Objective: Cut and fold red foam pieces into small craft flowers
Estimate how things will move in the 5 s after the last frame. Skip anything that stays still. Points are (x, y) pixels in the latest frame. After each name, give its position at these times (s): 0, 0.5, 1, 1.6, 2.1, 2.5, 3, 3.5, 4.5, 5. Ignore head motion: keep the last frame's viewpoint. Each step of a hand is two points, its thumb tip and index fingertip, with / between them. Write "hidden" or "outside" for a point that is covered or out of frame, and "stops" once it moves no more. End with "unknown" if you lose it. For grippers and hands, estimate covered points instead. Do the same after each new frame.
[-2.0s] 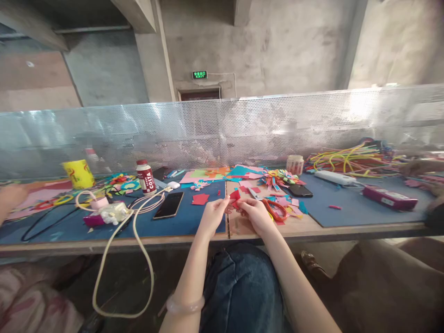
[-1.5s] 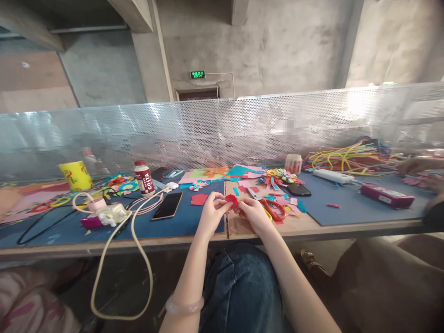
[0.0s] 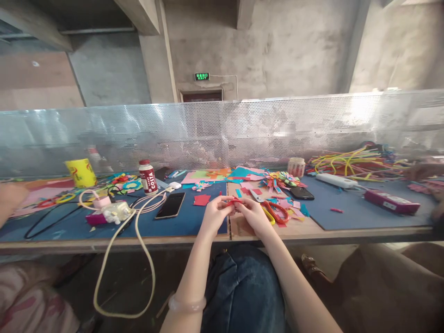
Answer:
left hand: (235, 206)/(234, 199) (234, 199)/(235, 207) (236, 203)/(236, 207) (234, 200)/(236, 206) (236, 203)/(236, 207) (235, 203)/(235, 207) (234, 201)/(236, 207) (235, 203)/(235, 208) (234, 202)/(233, 204) (231, 199)/(231, 202)

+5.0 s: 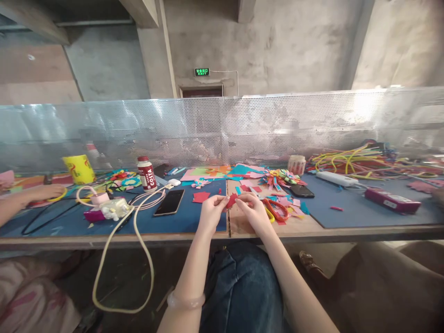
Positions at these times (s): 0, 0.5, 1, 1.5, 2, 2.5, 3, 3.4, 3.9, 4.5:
left hand: (231, 197)/(230, 199) (234, 201)/(234, 200) (232, 199)/(233, 199) (231, 200)/(232, 199) (230, 199)/(230, 198) (230, 197)/(231, 199) (232, 198)/(231, 199) (233, 201)/(233, 201) (237, 204)/(237, 202) (238, 205)/(232, 190)
right hand: (238, 200)/(236, 202) (238, 200)/(236, 200) (237, 201)/(235, 200) (237, 201)/(234, 200) (237, 203)/(233, 201) (244, 209)/(230, 205) (244, 210)/(230, 206) (238, 200)/(236, 204) (241, 200)/(238, 205) (237, 202)/(234, 204)

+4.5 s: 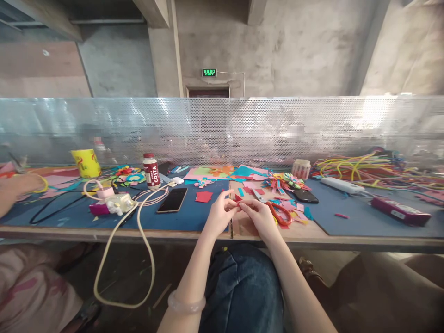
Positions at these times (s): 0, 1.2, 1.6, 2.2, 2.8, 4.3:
right hand: (241, 203)/(238, 205) (242, 203)/(240, 207) (243, 203)/(240, 206) (244, 202)/(241, 207) (249, 197)/(242, 199) (244, 202)/(240, 200)

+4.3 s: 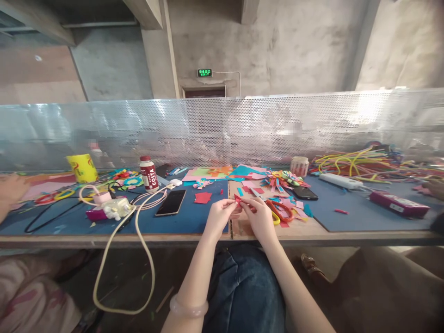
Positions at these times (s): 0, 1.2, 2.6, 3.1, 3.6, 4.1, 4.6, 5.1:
small red foam piece: (239, 201) (246, 196) (245, 198) (243, 202) (244, 202) (243, 204) (246, 204) (248, 203)
left hand: (239, 202)/(241, 203) (245, 193)/(246, 195) (245, 195)/(246, 198) (244, 196)/(247, 201) (245, 196)/(248, 201) (246, 198)/(249, 202) (247, 200)/(250, 199) (250, 203)/(244, 191)
right hand: (243, 202)/(239, 201) (250, 199)/(245, 193) (249, 200)/(246, 199) (250, 207)/(243, 202) (250, 209)/(241, 203) (250, 211)/(242, 204) (259, 207)/(251, 204) (252, 200)/(249, 201)

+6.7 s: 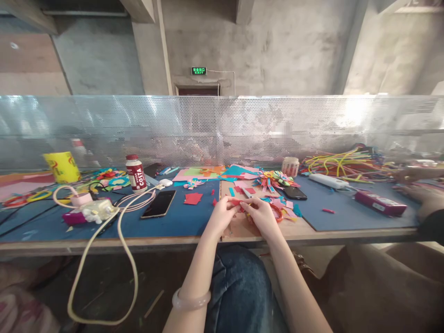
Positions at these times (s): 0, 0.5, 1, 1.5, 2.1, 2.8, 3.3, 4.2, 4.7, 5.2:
right hand: (242, 202)/(240, 205) (243, 201)/(242, 204) (246, 205)/(239, 202) (243, 204)/(243, 194) (240, 211)/(240, 204) (245, 203)/(242, 204) (246, 203)/(243, 202) (246, 203)/(245, 205) (246, 202)/(248, 201) (246, 202)/(244, 203)

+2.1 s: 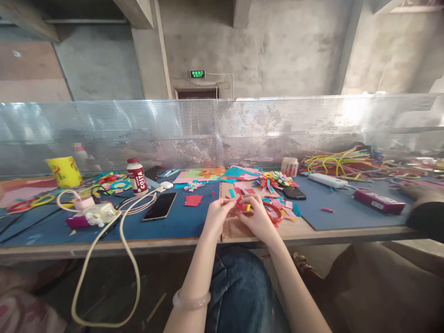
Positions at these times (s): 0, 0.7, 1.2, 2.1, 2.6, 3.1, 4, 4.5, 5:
right hand: (239, 211)/(240, 205) (244, 204)/(242, 205) stops

